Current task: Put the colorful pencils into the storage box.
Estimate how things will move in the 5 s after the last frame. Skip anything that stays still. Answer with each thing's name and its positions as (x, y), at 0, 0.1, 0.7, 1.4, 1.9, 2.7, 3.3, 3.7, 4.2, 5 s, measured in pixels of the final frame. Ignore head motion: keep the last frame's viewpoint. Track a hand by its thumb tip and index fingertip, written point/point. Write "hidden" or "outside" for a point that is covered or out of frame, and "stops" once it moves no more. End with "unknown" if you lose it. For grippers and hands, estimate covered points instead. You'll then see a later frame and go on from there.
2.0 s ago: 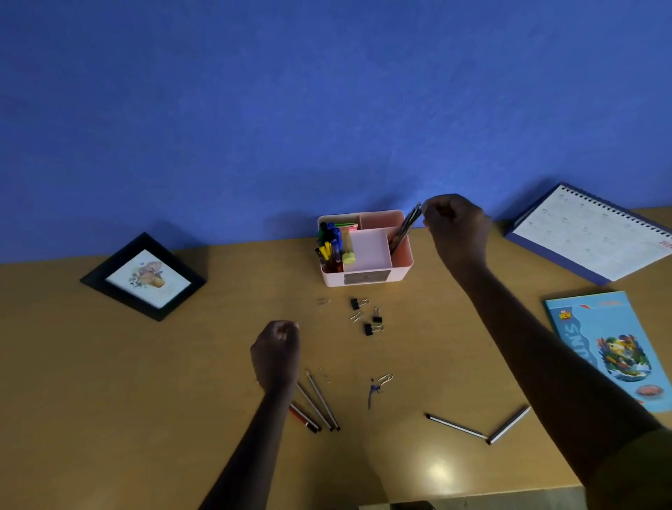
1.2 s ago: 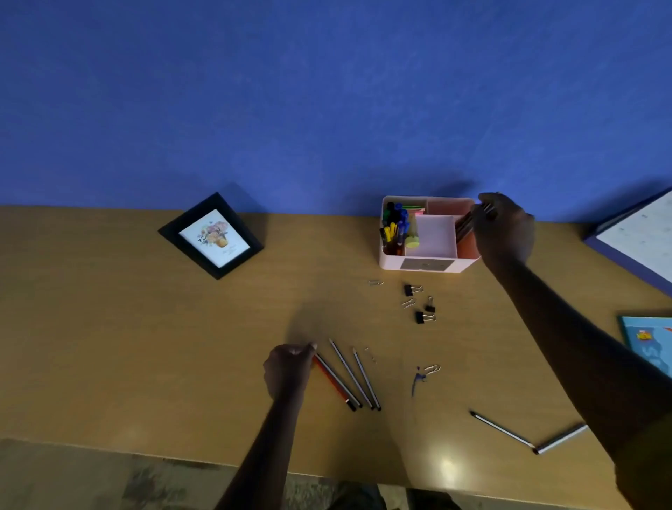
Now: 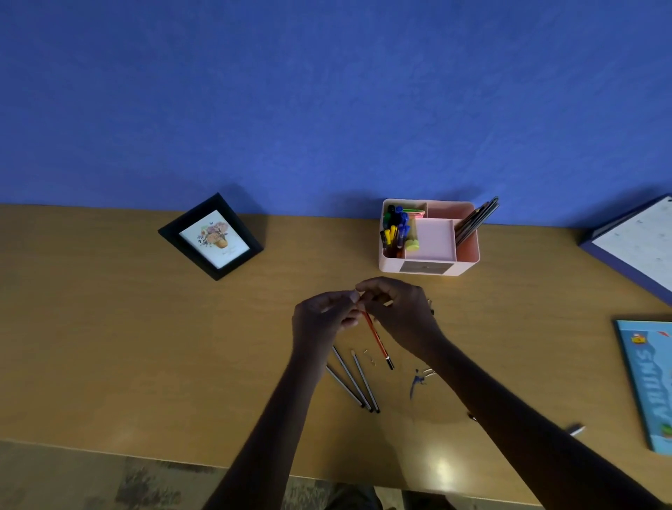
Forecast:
red pencil: (376, 333) (379, 330) (480, 233) (471, 230) (472, 221) stops
silver striped pencil: (343, 384) (343, 384) (343, 384) (341, 377) (342, 346) (412, 315) (481, 228) (475, 230) (468, 239) hidden
silver striped pencil: (352, 376) (352, 376) (352, 376) (352, 376) (352, 376) (352, 376) (352, 376) (356, 376) (352, 379) (422, 277)
left hand: (354, 298)/(353, 297) (358, 298)/(359, 296) (336, 364)/(324, 394) (333, 362)/(334, 372) (338, 325)/(337, 331) (395, 309)/(394, 310) (351, 357)/(342, 378) (360, 354)/(347, 375) (357, 351)/(349, 371) (421, 258)/(415, 228)
right hand: (364, 301)/(359, 289) (369, 301)/(364, 288) (509, 207)/(511, 204) (492, 210)/(488, 209) (497, 215)/(492, 213) (413, 277)/(411, 273) (510, 198)/(501, 197) (492, 206)/(485, 212) (482, 213)/(478, 217) (454, 293)/(450, 289)

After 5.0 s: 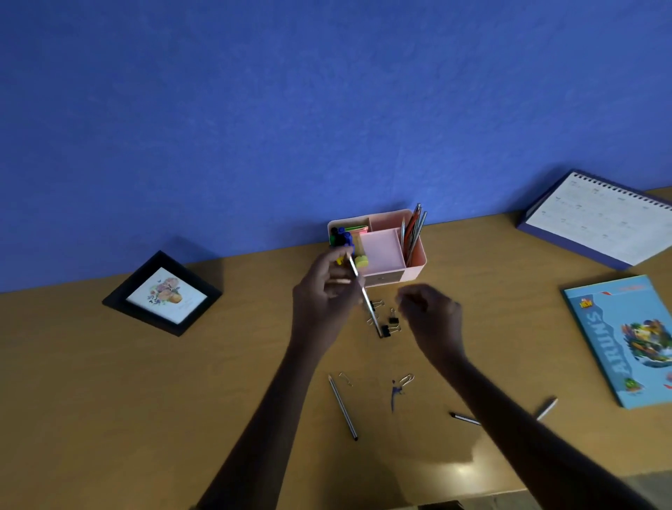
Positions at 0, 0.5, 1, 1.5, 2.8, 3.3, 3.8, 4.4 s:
silver striped pencil: (364, 294) (409, 224) (416, 227) (418, 235) hidden hidden hidden hidden
silver striped pencil: (342, 407) (342, 407) (338, 381) (355, 377) (415, 237) hidden hidden hidden
short silver pencil: (545, 411) (545, 411) (545, 411) (545, 411) (545, 411) (545, 411) (545, 411) (541, 425)
left hand: (359, 277)/(349, 249) (388, 196)/(388, 194) (409, 207)/(402, 207) (407, 221)/(403, 218) (388, 248)/(389, 252) (395, 254)/(394, 257) (459, 308)/(458, 307) (510, 381)/(510, 379)
right hand: (405, 301)/(399, 297) (339, 400)/(334, 385) (347, 399)/(331, 380) (349, 390)/(341, 378) (422, 228)/(426, 224) (426, 236)/(433, 232) (485, 303)/(489, 295) (549, 399)/(556, 400)

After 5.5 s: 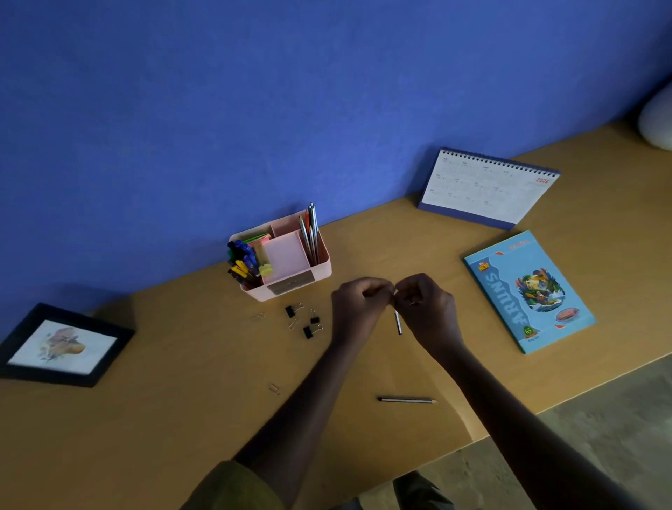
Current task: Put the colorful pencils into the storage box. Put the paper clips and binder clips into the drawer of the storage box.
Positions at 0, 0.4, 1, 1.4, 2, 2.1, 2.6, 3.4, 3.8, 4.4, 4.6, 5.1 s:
short silver pencil: (398, 317) (320, 243) (305, 243) (305, 246) hidden hidden hidden hidden hidden hidden hidden hidden
short silver pencil: (406, 400) (406, 400) (406, 400) (387, 399) (373, 333) (361, 307) (328, 258) (305, 245) (305, 248) hidden hidden hidden
left hand: (388, 289)/(387, 284) (312, 226)/(310, 221) (301, 221)/(299, 219) (302, 229)/(302, 232) (321, 242)/(319, 241) (339, 262)/(340, 259) (314, 266)/(315, 265) (277, 285)/(282, 287) (264, 310)/(266, 311) (265, 323)/(250, 294) (265, 320)/(241, 283) (264, 323)/(241, 285)
right hand: (398, 301)/(402, 290) (375, 337)/(376, 327) (392, 410)/(388, 387) (396, 395)/(392, 392) (373, 326)/(369, 327) (366, 312)/(363, 313) (347, 250)/(346, 245) (311, 237)/(313, 236) (308, 237)/(313, 234) (298, 313)/(292, 289) (300, 314)/(287, 278) (300, 316)/(289, 277)

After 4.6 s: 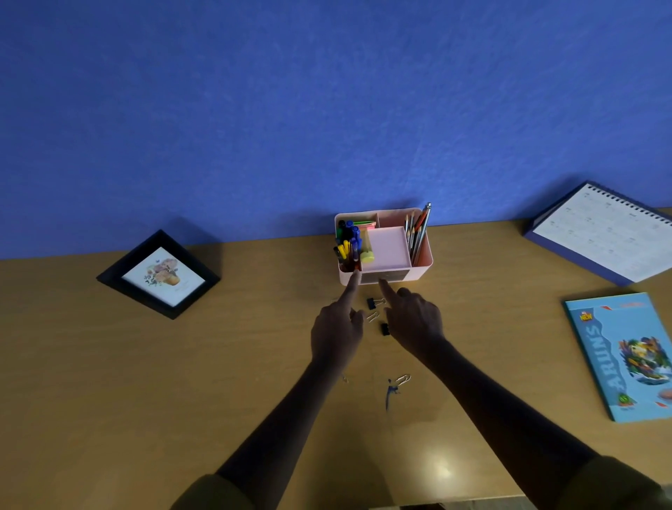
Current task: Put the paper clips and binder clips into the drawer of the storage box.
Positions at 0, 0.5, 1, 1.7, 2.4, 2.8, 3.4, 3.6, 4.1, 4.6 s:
translucent organizer drawer: (384, 277) (384, 276) (383, 289) (384, 297) stops
metal paper clip: (403, 380) (403, 380) (403, 380) (403, 380) (400, 382) (396, 382) (399, 373) (402, 353) (389, 299) (384, 304)
left hand: (361, 307)/(350, 265) (357, 310)/(347, 267) (350, 307)/(346, 266) (352, 329)/(352, 316) (340, 372)/(340, 360) (341, 374)/(341, 369) (335, 387)/(327, 394) (333, 388)/(330, 394) stops
right hand: (387, 310)/(387, 272) (386, 313)/(387, 272) (388, 329)/(389, 299) (410, 366)/(407, 363) (414, 401)/(413, 390) (412, 393)/(415, 389) (400, 377)/(406, 369) (404, 362)/(407, 363) (388, 298)/(393, 297) (388, 302)/(391, 297)

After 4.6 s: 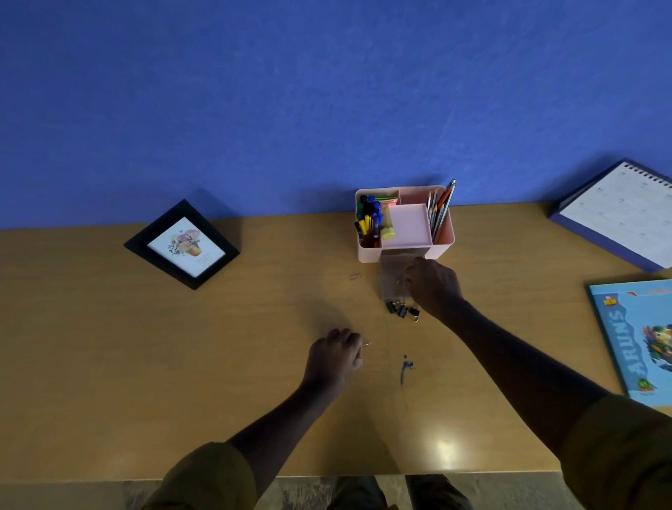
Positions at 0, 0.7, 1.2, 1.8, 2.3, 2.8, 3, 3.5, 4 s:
metal paper clip: (366, 343) (409, 271) (406, 275) stops
left hand: (350, 365)/(351, 362) (401, 266)/(393, 274) (399, 265)/(393, 269) (355, 279)/(351, 276) (361, 275)/(347, 280) (360, 277)/(355, 273) (356, 281)/(357, 275) (358, 276)/(354, 271) (358, 272)/(355, 265)
right hand: (407, 279)/(411, 274) (452, 329)/(450, 335) (453, 333)/(456, 339) (452, 334)/(454, 341) (450, 335)/(453, 340) (449, 336)/(453, 341) (450, 335)/(454, 341) (450, 335)/(453, 340) (448, 335)/(452, 335)

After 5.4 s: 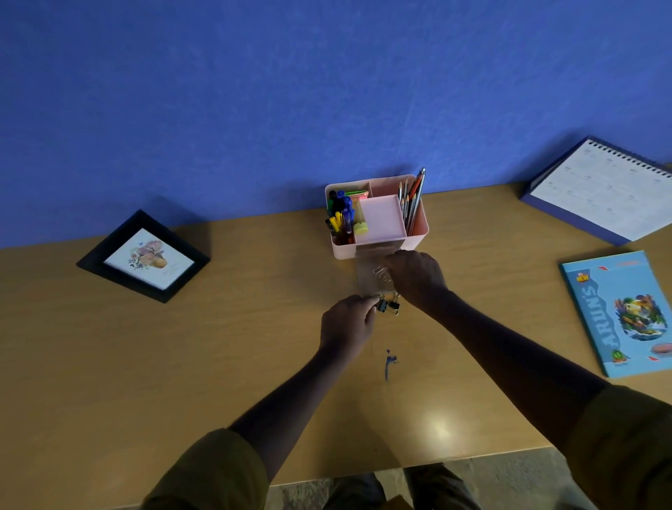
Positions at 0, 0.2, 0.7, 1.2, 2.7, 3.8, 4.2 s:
metal paper clip: hidden hidden hidden hidden hidden (376, 303) (381, 271)
black binder clip: hidden (371, 301) (363, 311) (363, 313) (348, 311) hidden hidden
left hand: (372, 305)/(375, 293) (367, 312)/(373, 291) (360, 323)/(366, 305) (349, 333)/(360, 302) (364, 343)/(352, 347) (368, 305)/(365, 300) (357, 273)/(355, 265)
right hand: (390, 273)/(388, 257) (394, 274)/(393, 268) (408, 336)/(394, 311) (386, 343)/(368, 315) (384, 333)/(381, 327) (387, 304)/(385, 298) (385, 272)/(384, 266)

